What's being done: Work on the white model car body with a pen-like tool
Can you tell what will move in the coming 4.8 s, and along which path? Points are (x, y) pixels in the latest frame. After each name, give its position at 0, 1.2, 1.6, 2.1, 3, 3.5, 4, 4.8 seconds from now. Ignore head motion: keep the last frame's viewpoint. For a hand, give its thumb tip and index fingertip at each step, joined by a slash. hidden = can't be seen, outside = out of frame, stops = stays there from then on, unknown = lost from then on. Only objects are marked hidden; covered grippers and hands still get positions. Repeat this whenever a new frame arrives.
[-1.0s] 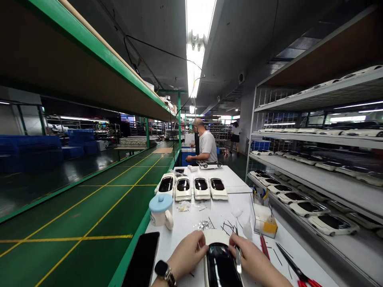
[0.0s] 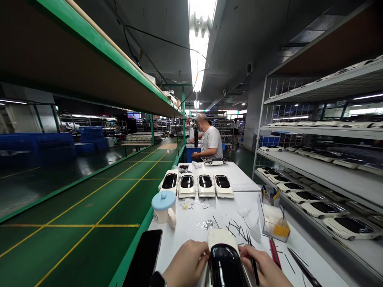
white model car with black roof: (226, 261) (229, 271) (230, 263) (216, 281) (211, 268) (207, 271) (208, 271) (212, 278)
black pen-like tweezers: (253, 258) (264, 251) (267, 250) (279, 266) outside outside outside outside
left hand: (205, 255)/(210, 260) (196, 262)/(202, 242) (247, 265)/(222, 241) outside/(223, 245) outside outside outside (196, 286)/outside
right hand: (239, 256)/(241, 267) (251, 259)/(253, 252) (253, 247)/(255, 246) (271, 241)/(260, 237) outside outside outside (225, 276)/outside

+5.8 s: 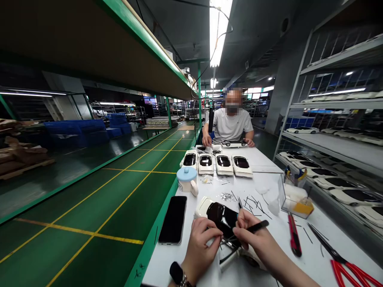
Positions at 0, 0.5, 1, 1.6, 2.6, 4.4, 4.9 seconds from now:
black pen-like tweezers: (250, 230) (235, 186) (234, 187) (237, 187) (258, 215) stops
left hand: (217, 233)/(223, 236) (219, 238)/(225, 241) (219, 238)/(226, 241) (220, 238)/(225, 240) (222, 217)/(224, 219) (220, 217)/(219, 222) (221, 219)/(218, 213)
right hand: (236, 224)/(248, 229) (230, 186)/(236, 188) (230, 183)/(233, 186) (232, 185)/(237, 187) (249, 213)/(258, 221) (243, 222)/(249, 223) unknown

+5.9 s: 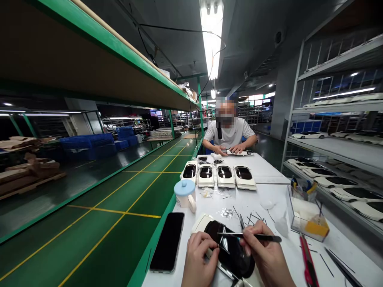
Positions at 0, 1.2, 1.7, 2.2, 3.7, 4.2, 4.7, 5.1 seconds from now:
black pen-like tweezers: (251, 236) (285, 264) stops
red-handled scissors: (347, 273) hidden hidden (305, 282) outside stops
small white glue bottle: (282, 226) (282, 226) (282, 226) (282, 226) (282, 226) (282, 226) (281, 225) (253, 256)
tiny silver part: (218, 246) (218, 269) (221, 270) (220, 267) (216, 259) stops
left hand: (214, 248)/(217, 251) (213, 272)/(220, 275) (215, 276)/(222, 280) (216, 276)/(221, 281) (211, 276)/outside unknown

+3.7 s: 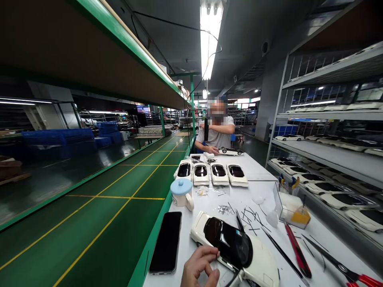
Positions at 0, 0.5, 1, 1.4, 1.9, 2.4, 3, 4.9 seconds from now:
small white glue bottle: (272, 218) (272, 218) (274, 217) (256, 247) (244, 255) (244, 258) (245, 259) (273, 215)

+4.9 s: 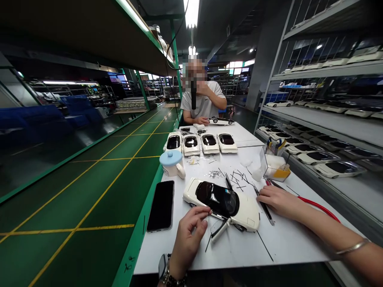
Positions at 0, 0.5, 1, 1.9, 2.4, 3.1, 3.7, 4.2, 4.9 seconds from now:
black pen-like tweezers: hidden (275, 180) (235, 198) (233, 203) (232, 205) (231, 205) (230, 202) (232, 203) (353, 195)
left hand: (206, 220)/(211, 230) (207, 224)/(204, 239) (208, 225)/(204, 241) (209, 207)/(206, 194) (210, 208)/(205, 193) (209, 208)/(205, 193) (209, 208)/(206, 193) (210, 209)/(206, 193) (204, 204)/(203, 193)

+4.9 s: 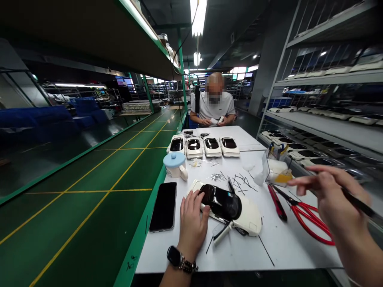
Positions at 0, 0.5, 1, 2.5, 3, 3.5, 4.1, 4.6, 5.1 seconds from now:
white model car with black roof: (226, 206) (224, 205) (224, 205) (225, 206) (228, 206) (225, 205) (226, 223) (234, 228) (224, 208)
black pen-like tweezers: (353, 200) (304, 169) (313, 242) (286, 233) hidden hidden (258, 242) (249, 221) (242, 208)
thin black stick: hidden hidden (264, 240) (249, 212) hidden hidden hidden hidden hidden
left hand: (206, 205)/(205, 194) (201, 205)/(202, 199) (194, 204)/(196, 201) (222, 233)/(208, 196) (212, 219)/(209, 184) (211, 213)/(207, 185) (236, 263)/(217, 234) (248, 283)/(236, 266) (183, 213)/(187, 211)
right hand: (314, 174)/(306, 171) (291, 161)/(293, 159) (269, 231)/(276, 227) (250, 214)/(255, 209) unknown

